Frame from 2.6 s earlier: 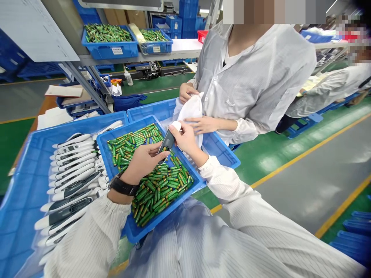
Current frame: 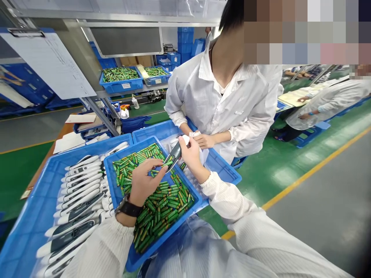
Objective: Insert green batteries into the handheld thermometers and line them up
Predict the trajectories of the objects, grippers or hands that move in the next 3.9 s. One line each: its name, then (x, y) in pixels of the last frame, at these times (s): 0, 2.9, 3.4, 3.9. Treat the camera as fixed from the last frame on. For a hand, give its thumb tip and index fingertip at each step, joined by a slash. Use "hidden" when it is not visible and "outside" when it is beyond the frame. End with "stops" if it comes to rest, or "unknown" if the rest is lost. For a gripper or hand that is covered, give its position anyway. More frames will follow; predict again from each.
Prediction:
white and dark grey thermometer: (176, 152) (194, 141) (200, 154) (200, 154)
green battery: (172, 158) (187, 150) hidden hidden
green battery: (166, 163) (188, 151) hidden hidden
left hand: (165, 168)/(164, 166) (163, 172)/(159, 171) (162, 171)/(162, 172) (158, 165)/(159, 163)
right hand: (179, 137)/(181, 143) (184, 132)/(187, 136) (188, 147)/(186, 143) (180, 144)/(182, 139)

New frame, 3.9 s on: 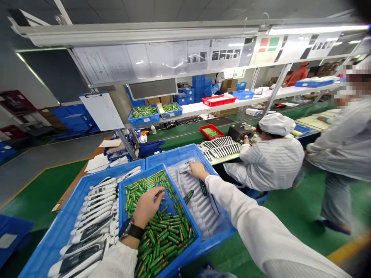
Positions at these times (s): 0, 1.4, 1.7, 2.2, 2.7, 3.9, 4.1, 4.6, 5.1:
white and dark grey thermometer: (185, 169) (180, 185) (181, 186) (183, 176) (184, 175) (182, 180) stops
green battery: (159, 194) (175, 192) (176, 193) (178, 180) (178, 180) (176, 186) (177, 185) (175, 187) (174, 183)
left hand: (164, 193)/(165, 190) (173, 198)/(176, 193) (177, 201)/(178, 190) (180, 203)/(172, 202) (176, 213)/(182, 208) (172, 194)/(175, 188) (172, 194)/(176, 187) (174, 194)/(177, 190) (172, 194)/(172, 188)
right hand: (189, 171)/(191, 166) (179, 166)/(180, 175) (181, 166)/(182, 174) (192, 158)/(191, 166) (192, 159)/(190, 166) (188, 163)/(186, 171) stops

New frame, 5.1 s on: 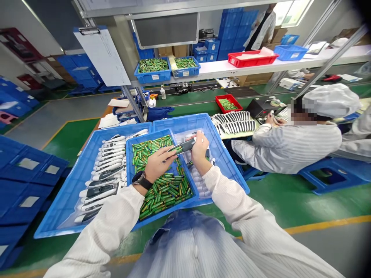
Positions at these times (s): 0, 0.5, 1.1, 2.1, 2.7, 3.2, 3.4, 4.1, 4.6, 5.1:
white and dark grey thermometer: (185, 146) (212, 155) hidden (207, 163) stops
white and dark grey thermometer: hidden (194, 138) (193, 140) (189, 133) (181, 149) (179, 152) stops
green battery: hidden hidden hidden (165, 155) (163, 151) (167, 150) (165, 148) (167, 148) stops
left hand: (175, 158)/(176, 153) (175, 169)/(176, 168) (177, 182)/(177, 172) (170, 156)/(171, 155) (167, 152)/(165, 149) (170, 153)/(171, 148) (170, 152)/(166, 145) (170, 149)/(164, 148) (168, 148)/(166, 143) (171, 149)/(167, 147)
right hand: (199, 132)/(192, 138) (197, 143)/(203, 142) (200, 140)/(198, 135) (191, 137)/(193, 134) (186, 148)/(183, 155) (184, 150)/(183, 159) (183, 150)/(183, 160) (182, 151)/(183, 161) (183, 150)/(182, 159) (179, 154)/(185, 163)

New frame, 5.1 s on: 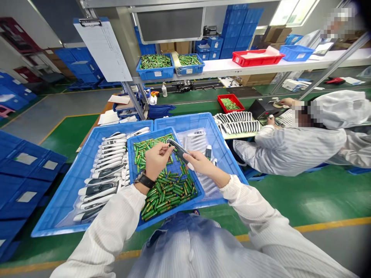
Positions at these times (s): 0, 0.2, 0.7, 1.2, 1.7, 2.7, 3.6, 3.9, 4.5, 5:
white and dark grey thermometer: (181, 153) (181, 152) (182, 150) (182, 155) (186, 158) (203, 142) hidden hidden hidden hidden
white and dark grey thermometer: hidden hidden hidden hidden hidden hidden (194, 133) (187, 133) (190, 154) (188, 151)
green battery: (171, 146) (171, 145) (168, 145) (174, 148) (179, 152) (200, 137) hidden hidden hidden hidden
green battery: hidden hidden hidden hidden hidden hidden (176, 152) (168, 144) (177, 151) (184, 156)
left hand: (174, 148)/(170, 147) (174, 147)/(171, 147) (173, 146)/(172, 145) (174, 149)/(172, 146) (178, 153)/(183, 150) (176, 163)/(178, 160) (177, 155)/(179, 152) (171, 146)/(171, 144) (179, 155)/(180, 150) (186, 159)/(188, 158)
right hand: (182, 155)/(187, 163) (182, 155)/(187, 163) (184, 151)/(186, 160) (183, 156)/(188, 164) (187, 155)/(191, 165) (202, 143)/(205, 145) (196, 135)/(197, 133) (192, 137)/(192, 135) (191, 136)/(194, 148) (189, 139)/(195, 151)

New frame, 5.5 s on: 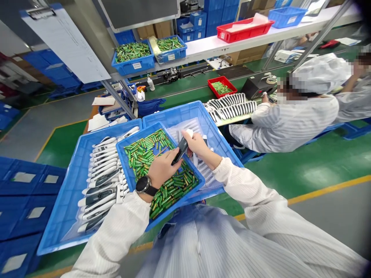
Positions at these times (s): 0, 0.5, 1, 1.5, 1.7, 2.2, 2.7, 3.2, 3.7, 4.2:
white and dark grey thermometer: (181, 148) (189, 134) (191, 133) (184, 141) (184, 143) (185, 141) (186, 141) (184, 142) (178, 150) (206, 149)
green battery: (176, 157) (182, 139) (184, 138) (178, 147) (177, 149) (178, 147) (179, 147) (176, 149) (196, 152) (209, 155)
green battery: hidden hidden hidden (170, 146) (171, 148) (176, 151) (178, 150) (176, 152) (197, 154) (211, 155)
left hand: (181, 160)/(180, 149) (183, 170)/(185, 167) (186, 171)/(189, 169) (171, 150)/(169, 146) (171, 150)/(172, 146) (178, 154)/(177, 153) (179, 155)/(181, 150) (179, 155)/(179, 144) (179, 156)/(176, 153) (156, 152)/(147, 144)
right hand: (182, 131)/(184, 146) (196, 120)/(196, 133) (198, 118)/(198, 131) (189, 125)/(192, 138) (188, 127)/(190, 141) (187, 129)/(190, 142) (191, 126)/(191, 139) (191, 128)/(189, 142) (179, 141)/(184, 146) (198, 138)/(202, 137)

